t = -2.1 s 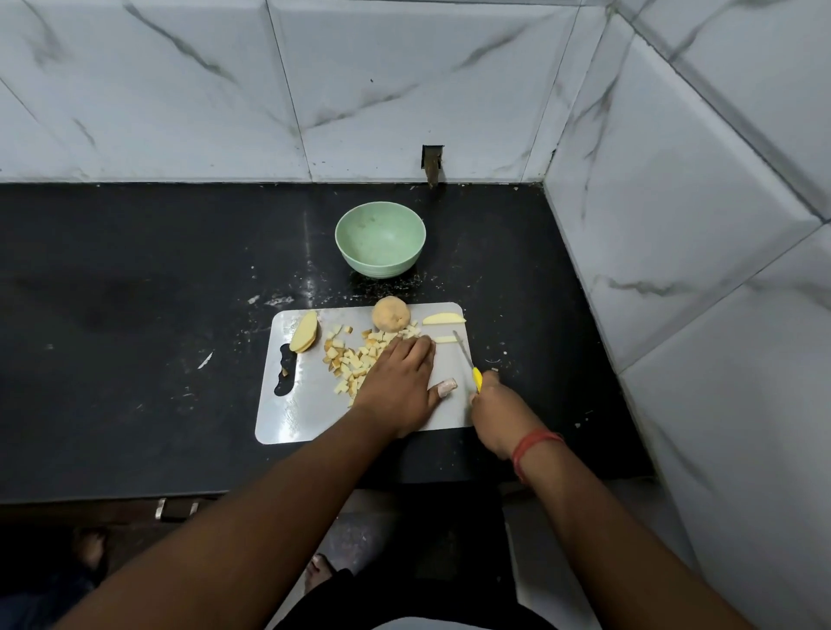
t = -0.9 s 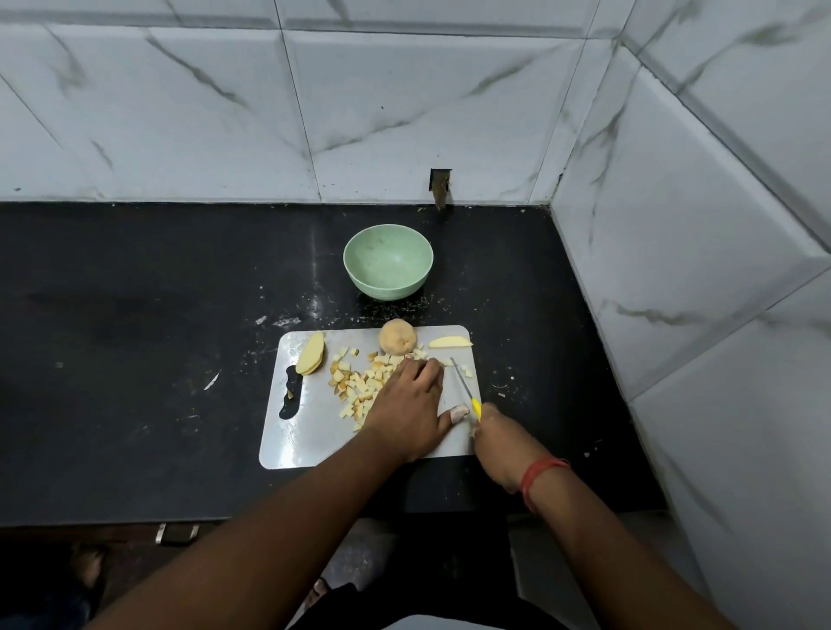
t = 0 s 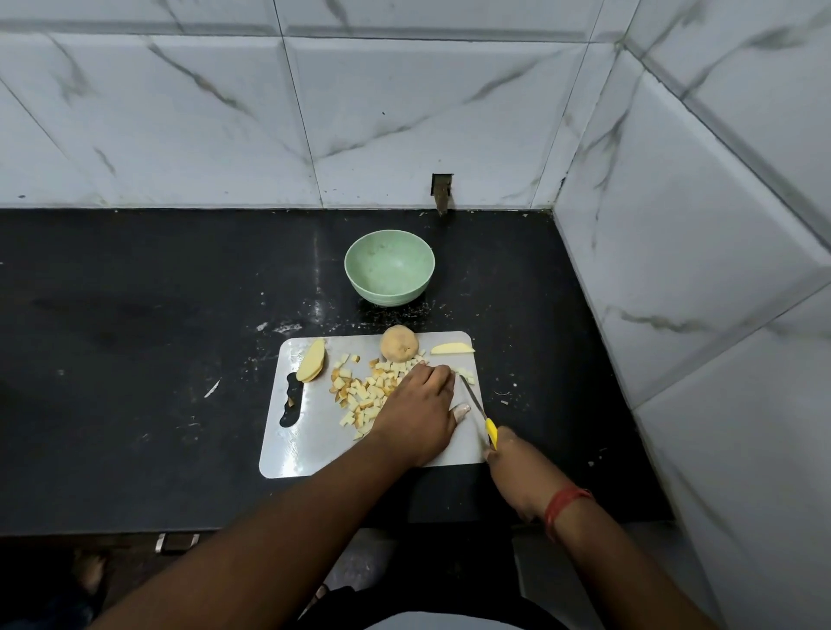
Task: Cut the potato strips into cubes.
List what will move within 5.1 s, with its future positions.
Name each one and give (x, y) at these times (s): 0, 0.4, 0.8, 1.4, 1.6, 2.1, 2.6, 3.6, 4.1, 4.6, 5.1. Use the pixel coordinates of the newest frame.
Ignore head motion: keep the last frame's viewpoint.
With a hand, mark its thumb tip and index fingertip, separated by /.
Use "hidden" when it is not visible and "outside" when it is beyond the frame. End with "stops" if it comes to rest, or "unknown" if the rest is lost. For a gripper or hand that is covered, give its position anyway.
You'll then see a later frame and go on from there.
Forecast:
yellow-handled knife: (486, 416) (475, 405) (479, 409) (478, 416) (473, 408) (472, 422) (509, 407) (507, 398) (507, 399) (507, 398) (499, 400)
pale potato strip: (452, 349) (452, 349) (452, 349) (452, 349) (452, 349) (452, 349) (452, 349) (468, 351) (473, 362) (453, 362) (456, 362)
thin tapered potato strip: (452, 346) (452, 346) (452, 346) (452, 346) (452, 346) (452, 346) (452, 346) (468, 347) (473, 358) (453, 358) (456, 356)
left hand: (464, 403)/(445, 374) (455, 405)/(437, 373) (452, 403)/(439, 373) (454, 405)/(438, 374) (451, 405)/(436, 373) (450, 404)/(434, 375) (442, 394)/(431, 371) (482, 384)/(455, 346) (488, 399)/(458, 361) (453, 399)/(437, 363) (467, 397)/(443, 367)
right hand: (490, 446)/(494, 448) (479, 430)/(483, 433) (486, 438)/(488, 438) (487, 448)/(488, 450) (480, 436)/(481, 438) (477, 449)/(478, 450) (504, 435)/(507, 447) (501, 428)/(502, 439) (501, 428)/(502, 441) (499, 428)/(502, 441) (491, 429)/(495, 443)

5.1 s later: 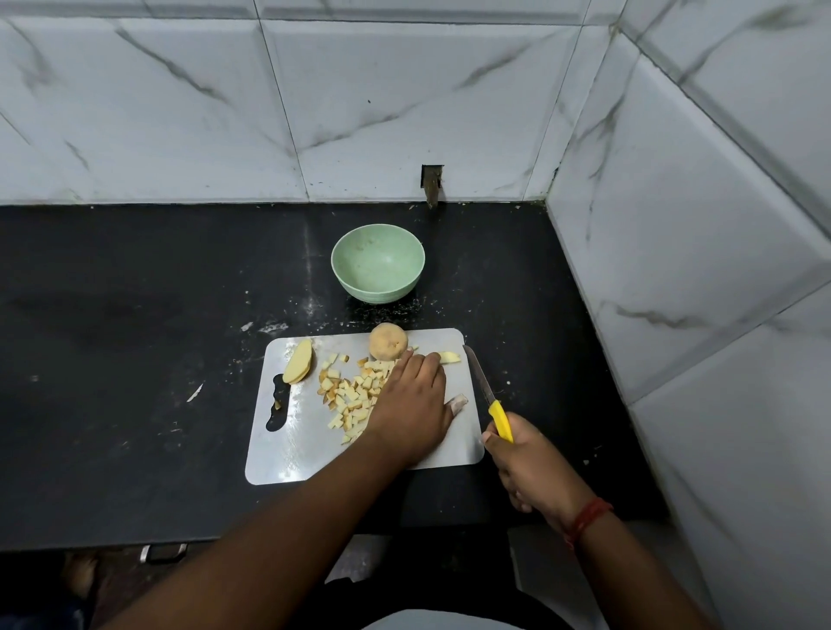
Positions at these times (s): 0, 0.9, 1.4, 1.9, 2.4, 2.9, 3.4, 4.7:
yellow-handled knife: (492, 400) (498, 405) (481, 401) (482, 415) (475, 417) (470, 417) (462, 413) (462, 410)
pale potato strip: (448, 360) (455, 367) (445, 370) (446, 372) (442, 371) (440, 372) (435, 373) hidden
left hand: (460, 397)/(435, 365) (464, 399)/(449, 366) (442, 409)/(426, 375) stops
right hand: (484, 430)/(488, 444) (489, 438)/(493, 449) (484, 423)/(489, 418) (496, 452)/(494, 447) (489, 454)/(487, 447) (484, 455)/(483, 441) (479, 450)/(477, 437) (477, 440)/(473, 436)

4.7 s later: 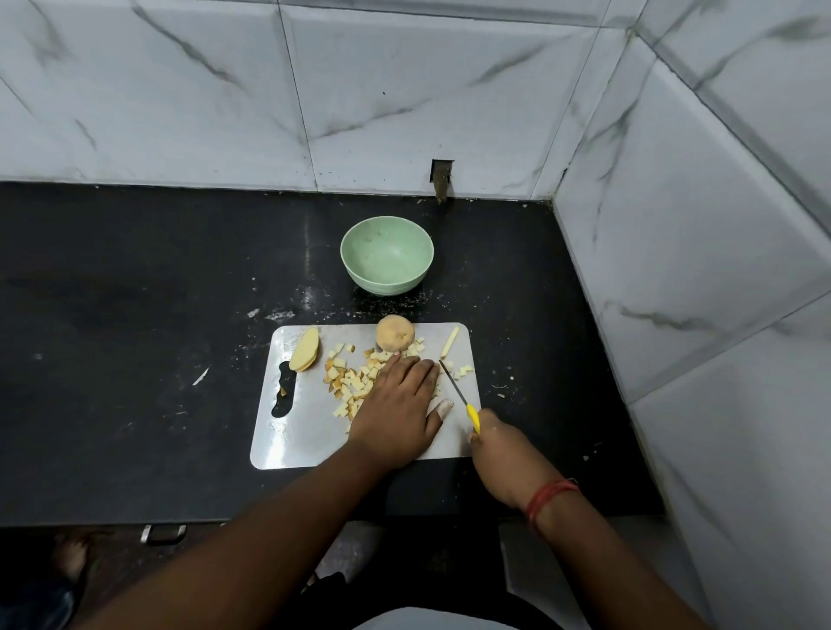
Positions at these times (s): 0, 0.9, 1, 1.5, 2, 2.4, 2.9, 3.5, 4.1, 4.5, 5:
yellow-handled knife: (466, 403) (464, 402) (466, 402) (476, 423) (526, 383) (523, 386) (520, 377) (503, 390) (488, 392) (481, 396) (489, 395)
thin tapered potato strip: (449, 342) (449, 342) (449, 342) (449, 342) (449, 342) (453, 338) (471, 360) (457, 361) stops
left hand: (445, 399)/(431, 364) (443, 400)/(434, 368) (442, 400)/(435, 368) (441, 402)/(429, 371) (484, 407)/(479, 369) (458, 388)/(449, 358) (465, 391)/(456, 366) (436, 388)/(440, 364) (459, 395)/(451, 357) stops
right hand: (480, 433)/(476, 428) (476, 435)/(475, 425) (476, 433)/(476, 426) (480, 453)/(483, 458) (511, 411)/(509, 423) (512, 413)/(508, 424) (507, 404)/(505, 416) (493, 416)/(496, 427) (490, 417)/(494, 409) (488, 425)/(486, 419) (494, 425)/(494, 425)

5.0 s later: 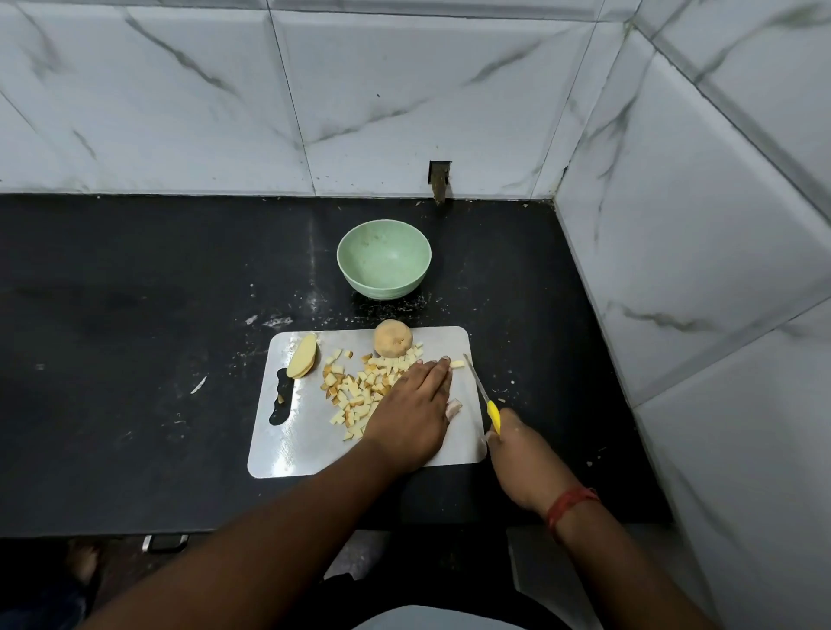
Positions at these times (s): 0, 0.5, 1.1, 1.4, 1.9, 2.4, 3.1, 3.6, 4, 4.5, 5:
yellow-handled knife: (488, 400) (485, 411) (473, 408) (479, 412) (472, 408) (472, 414) (466, 405) (475, 425) (505, 404) (519, 392) (495, 387)
left hand: (455, 400)/(446, 363) (456, 402)/(444, 369) (449, 405)/(435, 368) (452, 405)/(438, 367) (449, 404)/(436, 368) (446, 402)/(435, 369) (445, 402)/(436, 370) (444, 403)/(434, 373) (440, 395)/(436, 371) (483, 404)/(468, 356) (435, 385)/(429, 354)
right hand: (494, 431)/(494, 431) (499, 448)/(498, 446) (486, 449)/(487, 438) (490, 447)/(490, 444) (485, 441)/(484, 435) (484, 449)/(480, 442) (478, 440)/(478, 430) (482, 456)/(484, 459) (499, 435)/(502, 447) (506, 422)/(503, 432) (484, 418)/(483, 429)

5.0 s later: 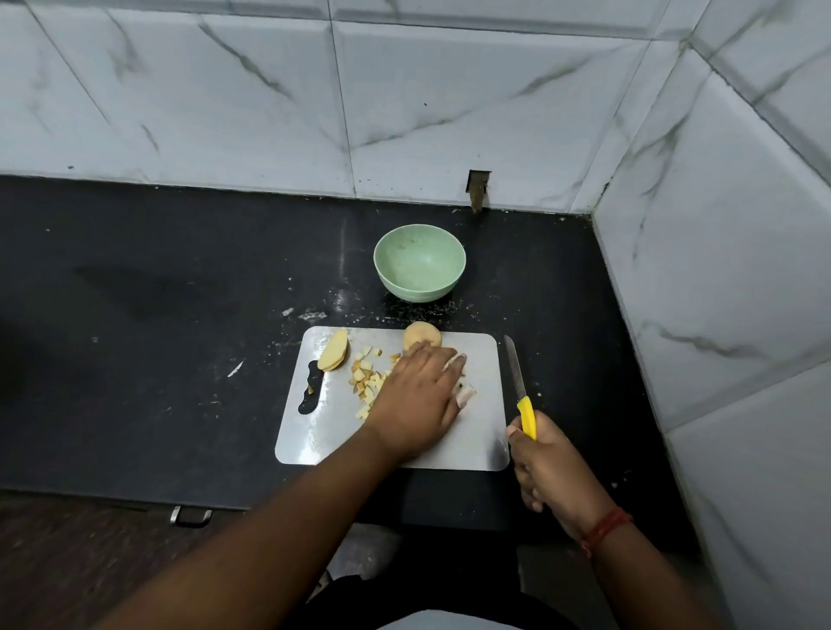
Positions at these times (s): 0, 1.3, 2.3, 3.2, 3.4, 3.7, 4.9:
yellow-handled knife: (522, 396) (472, 388) (475, 395) (491, 383) (495, 346) (472, 343) (488, 326)
skin-covered potato end slice: (336, 355) hidden hidden (427, 348) (459, 375) (457, 365) (481, 350)
oval pale potato slice: (332, 348) (343, 337) (338, 334) (416, 342) (455, 371) (451, 364) (433, 377)
left hand: (461, 389)/(457, 358) (343, 349)/(330, 310) (345, 340)/(330, 324) (417, 329)/(423, 331) (446, 372)/(458, 362) (455, 375)/(459, 359) (428, 370)/(436, 359)
right hand: (509, 426)/(507, 437) (460, 420)/(458, 429) (460, 429)/(460, 440) (475, 412)/(475, 423) (466, 375)/(477, 380) (452, 378)/(466, 379) (489, 346)/(489, 354)

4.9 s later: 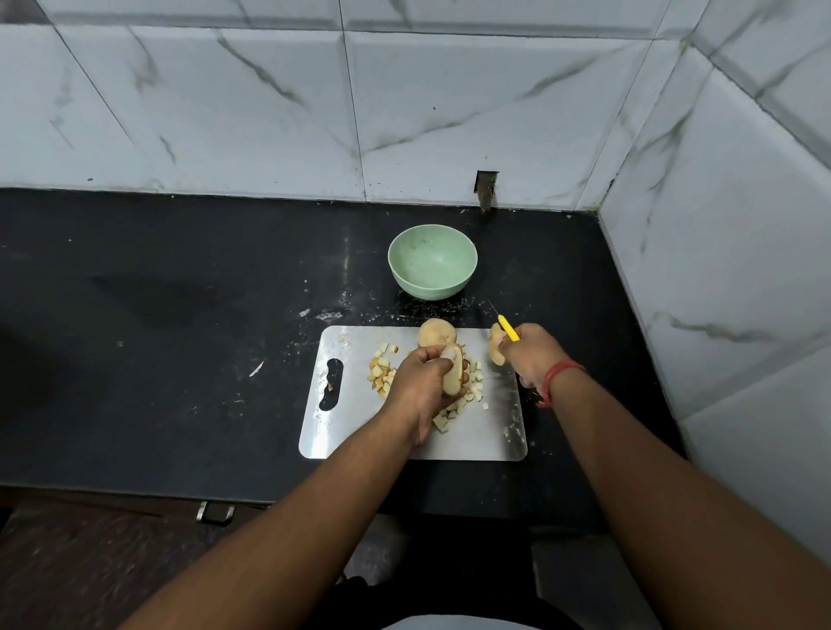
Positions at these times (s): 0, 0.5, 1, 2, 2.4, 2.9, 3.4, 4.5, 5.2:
yellow-handled knife: (503, 321) (523, 324) (553, 337) (515, 376) (525, 390) (523, 413) (517, 410) (529, 448) (520, 412)
oval pale potato slice: (452, 370) (485, 383) (529, 374) (503, 403) (501, 404) (501, 401) stops
left hand: (445, 365)/(453, 354) (488, 364)/(484, 351) (508, 436)/(505, 403) (497, 438)/(492, 394) (507, 449)/(498, 398) (496, 448)/(488, 407) stops
right hand: (504, 340)/(504, 348) (516, 345)/(508, 351) (536, 373)/(535, 359) (524, 418)/(504, 406) (533, 423)/(521, 408) (539, 448)/(529, 433) (532, 446)/(528, 443) (547, 491)/(543, 484) (534, 451)/(535, 448)

